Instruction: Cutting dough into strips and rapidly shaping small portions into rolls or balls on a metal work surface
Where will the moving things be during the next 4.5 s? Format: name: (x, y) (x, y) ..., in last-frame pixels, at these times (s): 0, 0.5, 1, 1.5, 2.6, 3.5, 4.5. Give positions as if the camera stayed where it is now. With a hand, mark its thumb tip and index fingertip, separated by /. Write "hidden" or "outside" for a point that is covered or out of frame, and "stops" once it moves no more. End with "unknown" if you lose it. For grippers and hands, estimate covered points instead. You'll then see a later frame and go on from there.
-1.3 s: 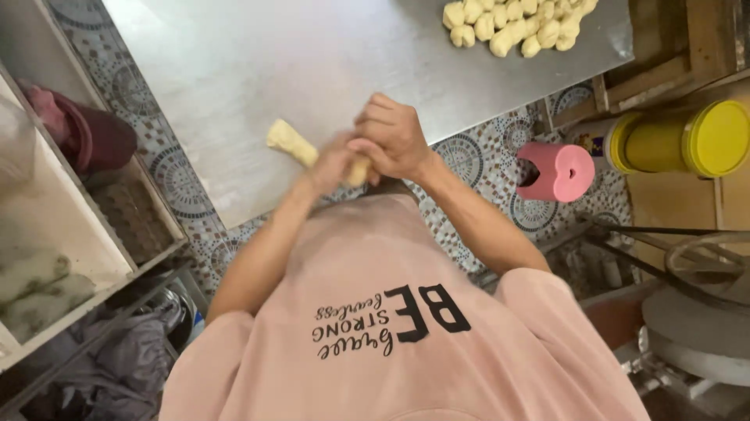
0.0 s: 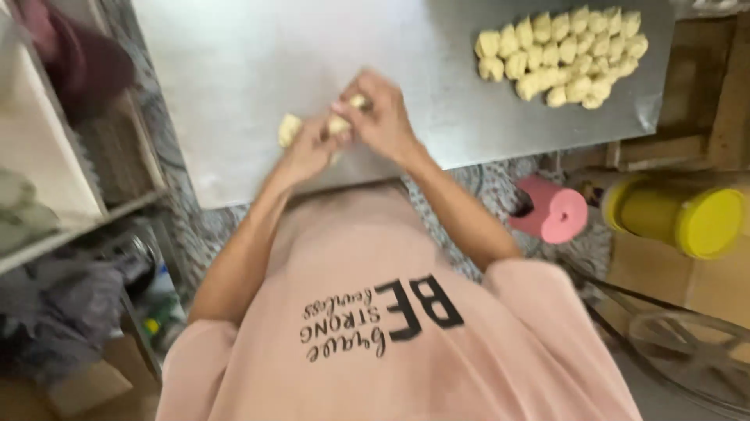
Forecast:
pale yellow dough strip: (316, 127) (316, 104) (345, 159) (354, 130) (370, 148) (415, 184) (311, 161)
small dough piece: (357, 102) outside hidden hidden hidden hidden hidden
small dough piece: hidden hidden hidden hidden hidden (427, 105) outside
left hand: (349, 126)/(349, 104) (341, 127)/(326, 90) (352, 152)/(357, 152) (358, 129)/(358, 119) (373, 146)/(374, 151) (417, 177)/(419, 172) (324, 177)/(322, 149)
right hand: (331, 102)/(336, 95) (354, 90)/(381, 33) (333, 125)/(348, 127) (342, 108)/(364, 99) (377, 69)/(399, 88) (410, 94)/(430, 101) outside

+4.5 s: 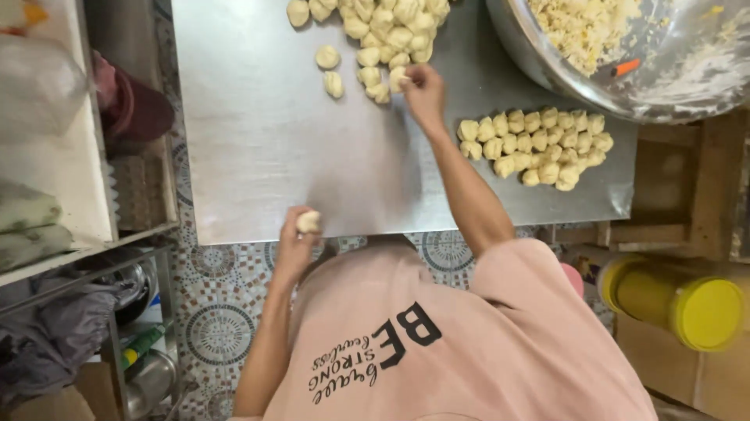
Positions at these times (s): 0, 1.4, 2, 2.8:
pale yellow dough strip: (308, 222) (417, 220) (491, 245) (575, 187)
small dough piece: (400, 78) (385, 96) stops
left hand: (318, 237)/(319, 213) (416, 235)/(403, 233) (487, 251)/(490, 266) (573, 183)/(574, 186)
right hand: (401, 89)/(404, 80) (408, 218)/(412, 209) (476, 246)/(473, 234) (578, 223)/(579, 209)

